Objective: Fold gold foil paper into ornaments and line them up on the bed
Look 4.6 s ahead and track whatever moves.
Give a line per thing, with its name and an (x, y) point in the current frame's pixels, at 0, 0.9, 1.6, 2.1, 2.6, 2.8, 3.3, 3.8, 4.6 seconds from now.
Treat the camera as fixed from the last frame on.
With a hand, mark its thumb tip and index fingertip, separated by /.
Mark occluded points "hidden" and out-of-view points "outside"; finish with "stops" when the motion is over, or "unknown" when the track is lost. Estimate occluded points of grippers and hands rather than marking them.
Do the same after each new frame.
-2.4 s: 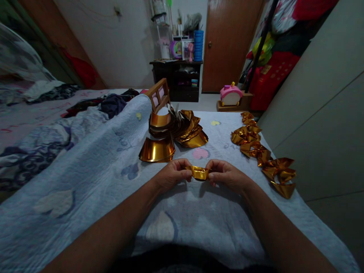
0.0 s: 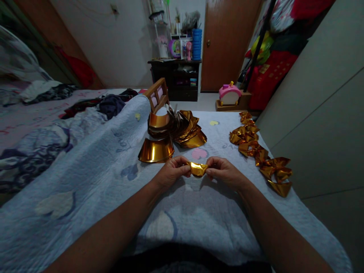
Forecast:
folded gold foil ornament: (198, 169) (200, 161) (202, 165) (198, 167) (199, 169) (199, 168) (199, 164) (198, 166) (218, 141)
left hand: (192, 168)/(189, 167) (191, 171)/(193, 172) (192, 172)/(196, 174) (189, 166)/(188, 164) (192, 167)/(188, 167) (192, 167)/(188, 166) (191, 163)/(188, 163) (191, 164)/(188, 164) (173, 152)/(170, 142)
right hand: (205, 171)/(208, 170) (210, 157)/(208, 157) (209, 161)/(209, 162) (209, 169)/(207, 168) (206, 168)/(208, 169) (207, 168)/(208, 169) (207, 166)/(207, 165) (205, 167)/(206, 167) (224, 148)/(224, 148)

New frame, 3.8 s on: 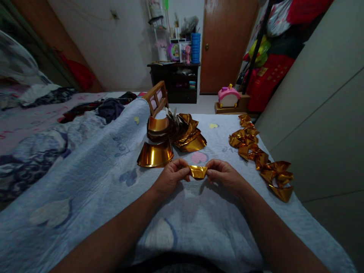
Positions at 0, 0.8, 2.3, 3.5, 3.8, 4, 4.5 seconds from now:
folded gold foil ornament: (198, 172) (218, 145) (258, 151) stops
gold foil sheet with white back: (155, 155) (155, 155) (155, 153) (201, 175) (211, 171) (212, 168) (206, 176)
left hand: (191, 169)/(188, 169) (173, 156)/(170, 146) (171, 157)/(169, 160) (202, 196)/(208, 202) (191, 180)/(195, 170) (197, 180)/(192, 156) (197, 183)/(198, 161)
right hand: (205, 172)/(206, 172) (224, 152)/(224, 152) (230, 153)/(241, 144) (210, 172)/(206, 160) (213, 166)/(215, 162) (215, 166)/(216, 161) (209, 180)/(206, 170)

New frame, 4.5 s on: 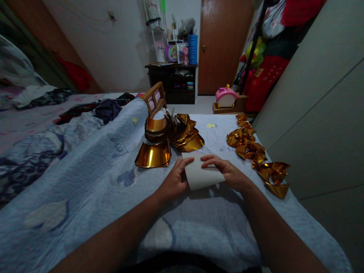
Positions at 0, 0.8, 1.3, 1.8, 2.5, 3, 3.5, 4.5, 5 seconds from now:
gold foil sheet with white back: (203, 174) (196, 169) (199, 171) (202, 178) (197, 172) stops
left hand: (195, 182)/(196, 160) (194, 174)/(193, 174) (192, 170)/(189, 171) (194, 174)/(190, 171) (192, 171)/(188, 164) (191, 167)/(191, 170) (185, 162)/(186, 166) stops
right hand: (207, 179)/(204, 169) (204, 178)/(200, 179) (212, 156)/(210, 157) (204, 171)/(208, 170) (204, 170)/(201, 168) (203, 171)/(202, 174) (206, 175)/(197, 170) (205, 168)/(203, 174) (201, 170)/(203, 174)

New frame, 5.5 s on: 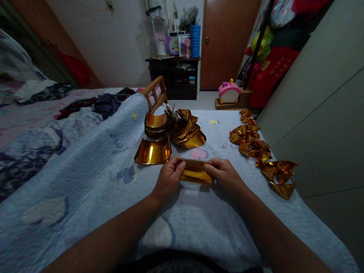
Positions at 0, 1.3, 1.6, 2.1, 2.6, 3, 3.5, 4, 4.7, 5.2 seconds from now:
left hand: (187, 162)/(188, 165) (187, 162)/(187, 168) (188, 164)/(188, 167) (191, 169)/(190, 174) (190, 170)/(192, 166) (195, 173)/(195, 173) (198, 177)/(200, 174) (199, 181)/(201, 172) (193, 183)/(202, 171) (191, 183)/(200, 170)
right hand: (202, 166)/(206, 173) (204, 163)/(205, 174) (205, 164)/(206, 172) (206, 166)/(207, 171) (206, 165)/(208, 169) (207, 165)/(209, 169) (211, 164)/(211, 165) (200, 173)/(197, 174) (197, 177)/(200, 173) (193, 179)/(202, 168)

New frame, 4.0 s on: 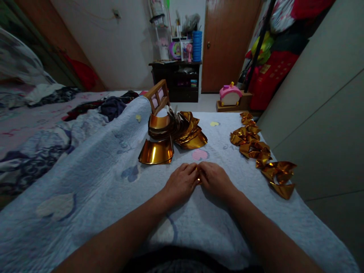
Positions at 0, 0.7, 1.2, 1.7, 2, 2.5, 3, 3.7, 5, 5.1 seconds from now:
gold foil sheet with white back: (198, 175) (198, 175) (199, 175) (202, 174) (201, 174) (202, 174) (200, 175) (197, 171) (202, 167) (202, 164)
left hand: (200, 180)/(202, 172) (194, 182)/(203, 171) (193, 182)/(202, 170) (192, 182)/(202, 172) (192, 182)/(202, 171) (195, 187)/(201, 171) (195, 187)/(202, 173) (197, 176)/(199, 177) (187, 162)/(187, 164) (189, 163)/(187, 163)
right hand: (201, 173)/(198, 174) (198, 177)/(201, 173) (195, 179)/(204, 168) (207, 180)/(209, 156) (214, 180)/(211, 156) (222, 172)/(215, 152) (202, 183)/(200, 177) (199, 176)/(197, 177) (210, 165)/(208, 150) (207, 169)/(204, 156)

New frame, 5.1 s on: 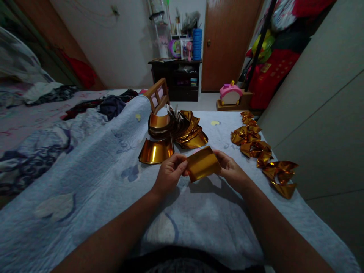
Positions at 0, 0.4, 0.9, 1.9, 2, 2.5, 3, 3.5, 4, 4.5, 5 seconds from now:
left hand: (189, 162)/(188, 163) (189, 165)/(188, 164) (189, 164)/(189, 165) (191, 174)/(194, 176) (192, 174)/(195, 175) (191, 175)/(193, 176) (192, 174)/(193, 177) (193, 174)/(192, 178) (192, 173)/(191, 177) (191, 172)/(189, 175) (190, 173)/(188, 176)
right hand: (208, 169)/(205, 155) (216, 164)/(211, 160) (212, 166)/(207, 154) (209, 173)/(206, 177) (208, 174)/(205, 176) (208, 174)/(205, 177) (210, 174)/(208, 179) (210, 173)/(208, 178) (210, 173)/(209, 179) (210, 172)/(209, 176) (210, 171)/(210, 175)

